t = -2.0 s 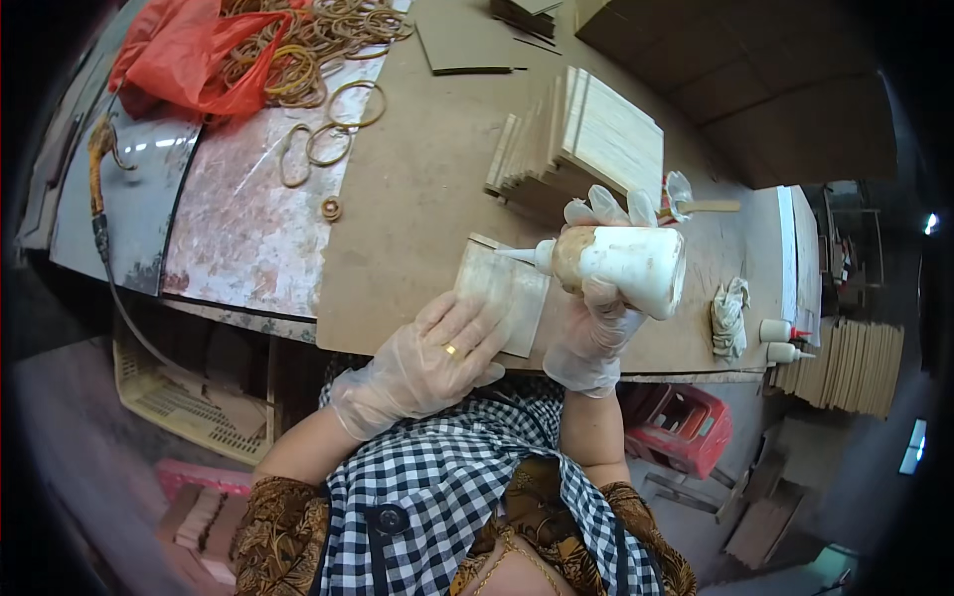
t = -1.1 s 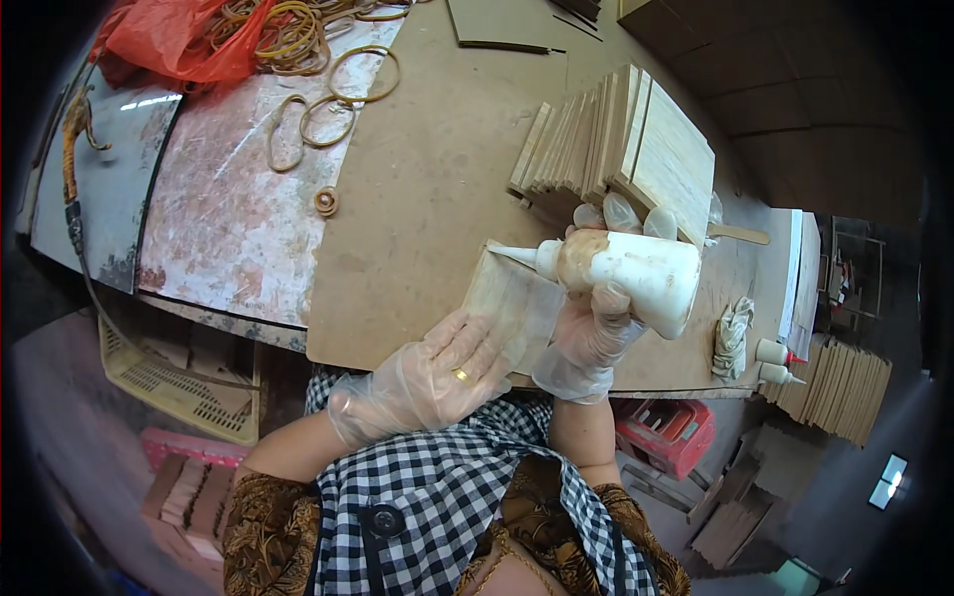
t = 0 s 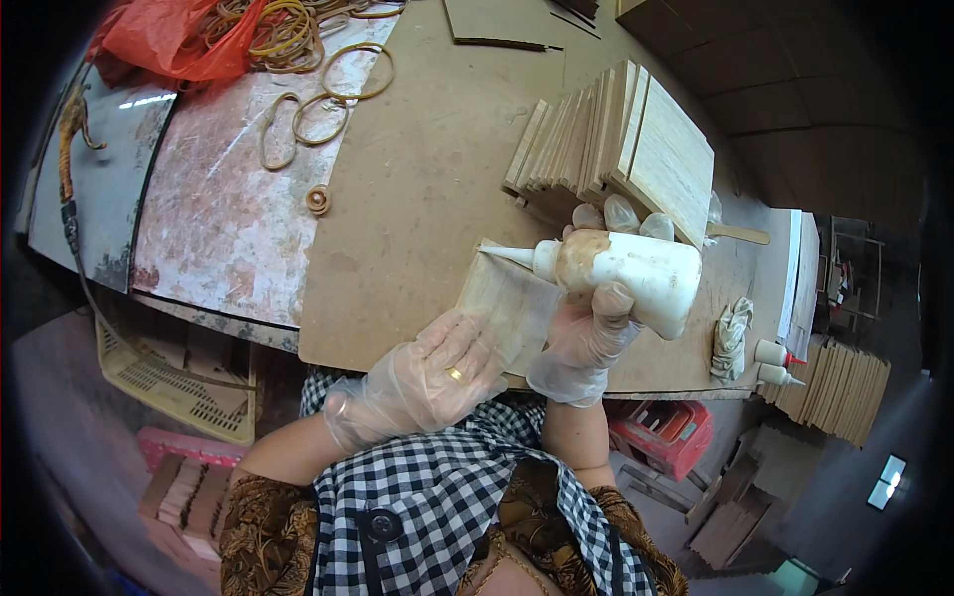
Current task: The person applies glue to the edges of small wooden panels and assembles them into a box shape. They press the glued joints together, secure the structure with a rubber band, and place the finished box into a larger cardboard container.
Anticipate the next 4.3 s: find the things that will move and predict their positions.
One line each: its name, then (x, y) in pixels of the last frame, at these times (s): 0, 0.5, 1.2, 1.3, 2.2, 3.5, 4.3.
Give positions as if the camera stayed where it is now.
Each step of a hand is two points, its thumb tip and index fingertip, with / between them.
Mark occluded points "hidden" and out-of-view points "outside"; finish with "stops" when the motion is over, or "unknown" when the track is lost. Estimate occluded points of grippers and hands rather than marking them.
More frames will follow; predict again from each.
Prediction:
white glue squeeze bottle: (623, 274) (634, 277) (659, 301) (660, 300) (644, 291) (619, 290) (666, 316)
left hand: (492, 383)/(503, 347) (490, 383)/(500, 352) (486, 379)/(494, 351) (487, 379)/(496, 348) (485, 380)/(502, 347) (476, 382)/(496, 356) (474, 371)/(494, 350)
right hand: (618, 300)/(654, 209) (627, 295)/(661, 224) (658, 309)/(675, 255) (662, 308)/(669, 259) (652, 290)/(617, 293) (593, 296)/(621, 254) (657, 310)/(674, 280)

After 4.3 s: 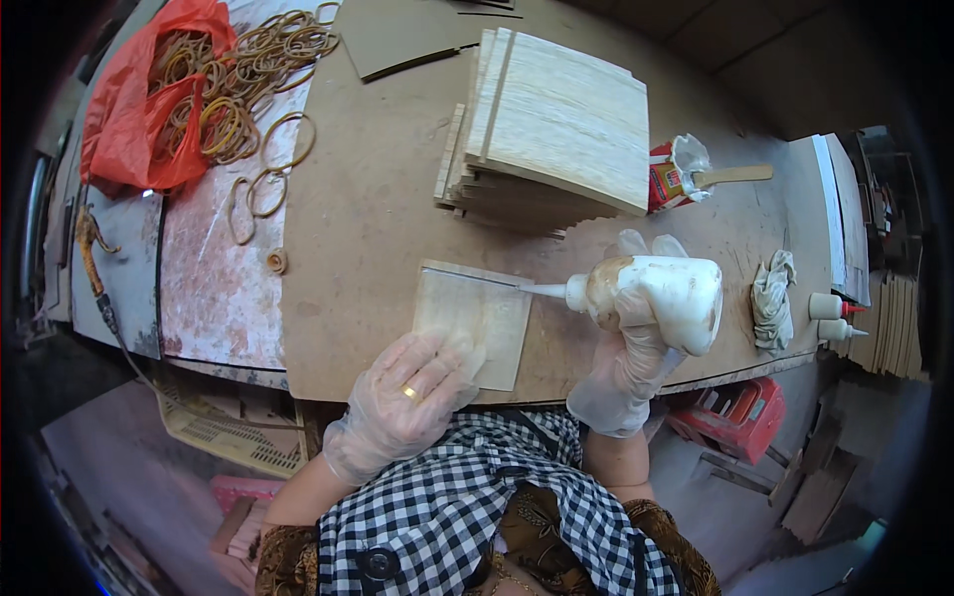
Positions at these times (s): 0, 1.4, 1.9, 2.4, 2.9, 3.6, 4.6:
white glue squeeze bottle: (650, 298) hidden (710, 309) (731, 319) (672, 315) (617, 328) (660, 336)
small grooved wooden panel: (470, 325) (351, 280) stops
small grooved wooden panel: (563, 118) (563, 118) (567, 123) (619, 226) (520, 370) stops
left hand: (462, 390)/(472, 367) (408, 306)/(434, 16) (529, 189)/(643, 80) (530, 231)/(638, 260) (445, 401)/(519, 374) (478, 424)/(500, 402) (475, 423)/(512, 395)

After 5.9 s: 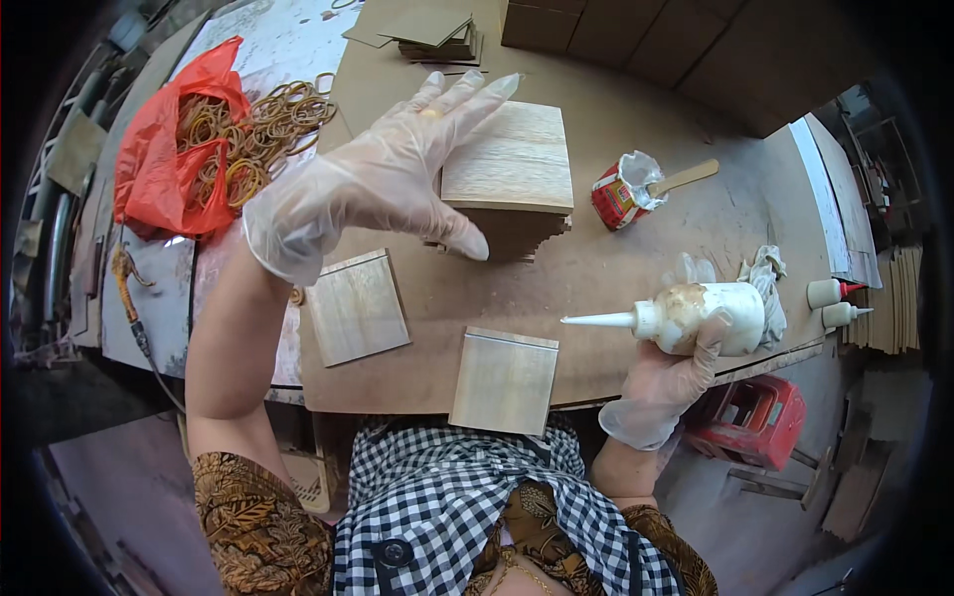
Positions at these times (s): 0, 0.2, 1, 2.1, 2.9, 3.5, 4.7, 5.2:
white glue squeeze bottle: (701, 317) (699, 317) (664, 321) (548, 317) (616, 290) (720, 300) (687, 302) (696, 306)
small grooved wooden panel: (507, 155) (504, 154) (507, 366) (502, 368) (509, 364) (511, 365) (314, 348) (314, 348)
left hand: (465, 242)/(503, 82) (469, 212)/(513, 65) (445, 394)/(520, 384) (490, 432)/(519, 413) (488, 433)/(517, 415) (502, 447)/(516, 358) (465, 241)/(489, 68) (460, 176)/(552, 105)
right hand: (722, 323)/(704, 275) (723, 321)/(705, 275) (675, 324)/(674, 273) (519, 341)/(561, 245) (597, 286)/(626, 235) (736, 304)/(735, 270) (711, 307)/(687, 257) (724, 306)/(699, 266)

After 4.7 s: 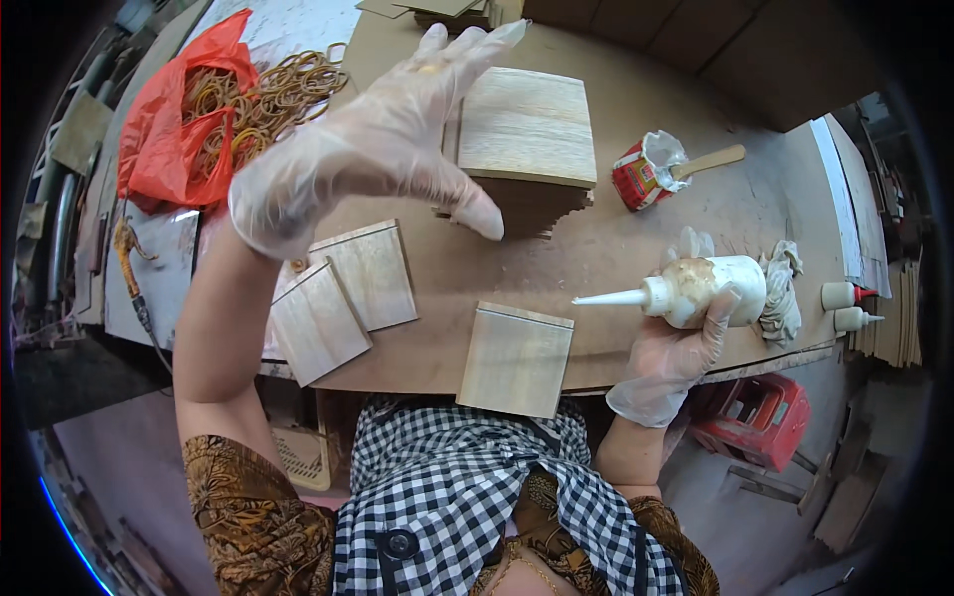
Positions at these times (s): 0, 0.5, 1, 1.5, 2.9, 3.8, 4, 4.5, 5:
white glue squeeze bottle: (707, 291) (715, 295) (710, 301) (584, 313) (662, 327) (663, 330) (654, 330) (692, 332) (699, 339)
small grooved wooden panel: (522, 125) (520, 119) (489, 366) (496, 356) (497, 359) (496, 356) (497, 357) (497, 356) (483, 366)
left hand: (480, 212)/(510, 35) (477, 143)/(577, 73) (456, 372)/(491, 375) (468, 417)/(499, 393) (473, 421)/(506, 390) (475, 410)/(529, 290) (477, 410)/(531, 292) (478, 413)/(532, 297) (479, 451)/(460, 274)
right hand: (733, 297)/(709, 244) (745, 298)/(719, 255) (738, 309)/(714, 259) (558, 324)/(606, 247) (646, 323)/(681, 276) (644, 336)/(686, 277) (630, 334)/(670, 275) (682, 335)/(706, 286) (704, 378)/(690, 273)

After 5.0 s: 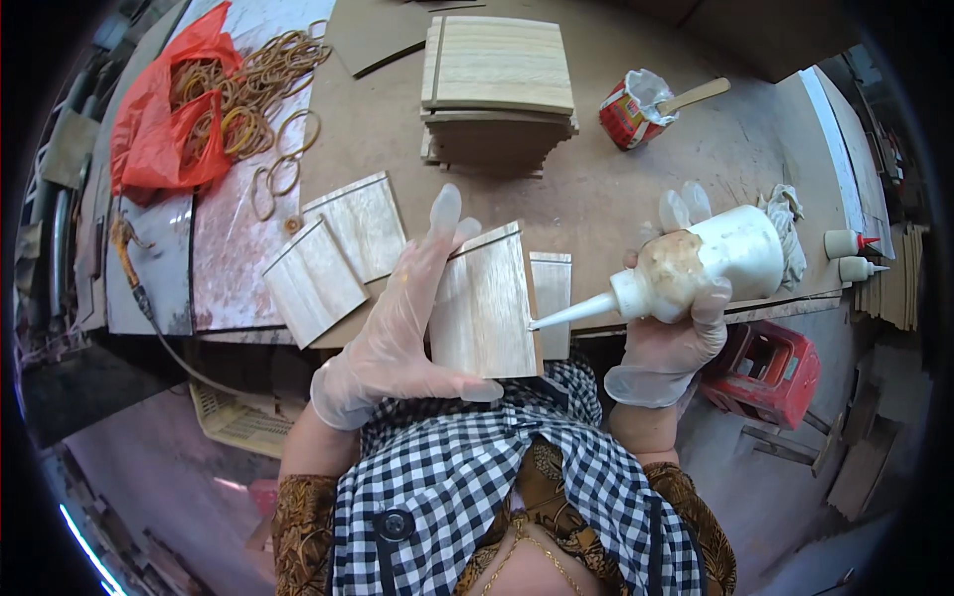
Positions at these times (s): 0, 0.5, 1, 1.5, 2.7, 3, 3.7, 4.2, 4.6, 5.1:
white glue squeeze bottle: (702, 264) (718, 296) (720, 294) (722, 280) (727, 230) (728, 216) (689, 222) (668, 221) (650, 240) (666, 256)
small grooved wooden panel: (315, 282) (315, 282) (315, 282) (315, 282) (315, 282) (315, 282) (315, 282) (316, 276) (405, 313) (419, 309)
small grooved wooden panel: (481, 305) (466, 310) (472, 312) (476, 318) (496, 341) (499, 344) (232, 287) (230, 296) stops
left hand: (484, 398)/(449, 212) (472, 403)/(436, 217) (470, 404)/(444, 225) (480, 415)/(452, 232) (485, 426)/(471, 239) (489, 427)/(477, 237) (260, 338)/(205, 258) (339, 334)/(290, 210) (431, 391)/(378, 229) (446, 396)/(402, 216)
right hand: (712, 296)/(686, 203) (747, 340)/(707, 220) (719, 345)/(707, 234) (728, 337)/(711, 217) (758, 257)/(740, 185) (747, 236)/(732, 160) (718, 230)/(682, 185) (694, 224)/(657, 178) (681, 271)/(638, 168) (683, 297)/(637, 190)

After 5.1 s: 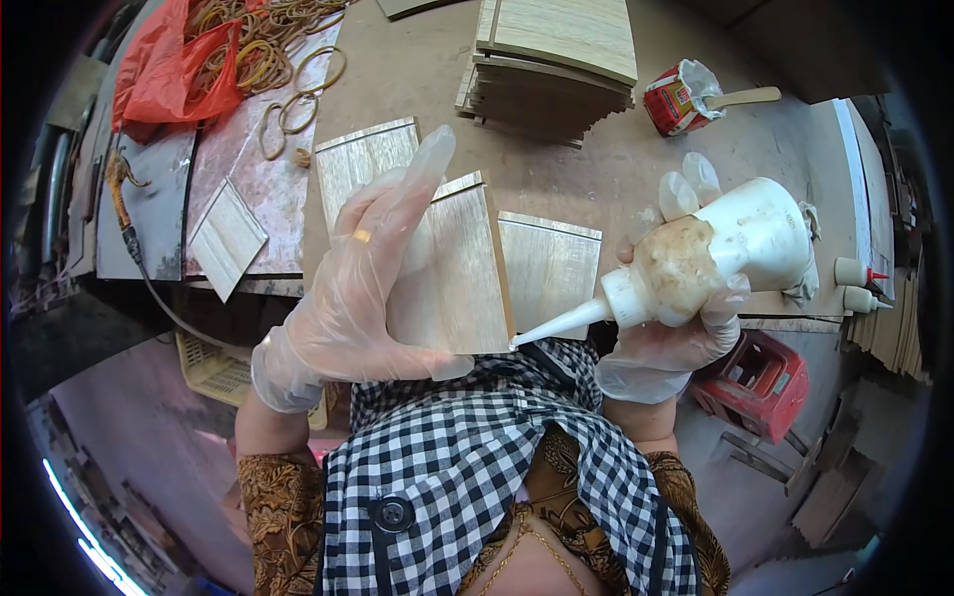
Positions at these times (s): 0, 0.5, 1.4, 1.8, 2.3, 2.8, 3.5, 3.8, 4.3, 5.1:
white glue squeeze bottle: (713, 250) (713, 242) (720, 206) (723, 190) (711, 160) (708, 192) (696, 201) (689, 197) (689, 205) (690, 228)
small grooved wooden panel: (367, 171) (367, 171) (367, 171) (367, 171) (367, 171) (367, 171) (367, 171) (378, 178) (423, 240) (440, 256)
small grooved wooden panel: (447, 268) (450, 273) (467, 293) (475, 302) (477, 299) (254, 245) (211, 261) stops
right hand: (732, 295)/(686, 178) (751, 275)/(705, 167) (728, 241)/(705, 141) (737, 218)/(722, 132) (736, 169)/(716, 120) (730, 201)/(706, 160) (719, 206)/(688, 161) (712, 202)/(680, 156) (720, 222)/(688, 149) (703, 257)/(694, 164)

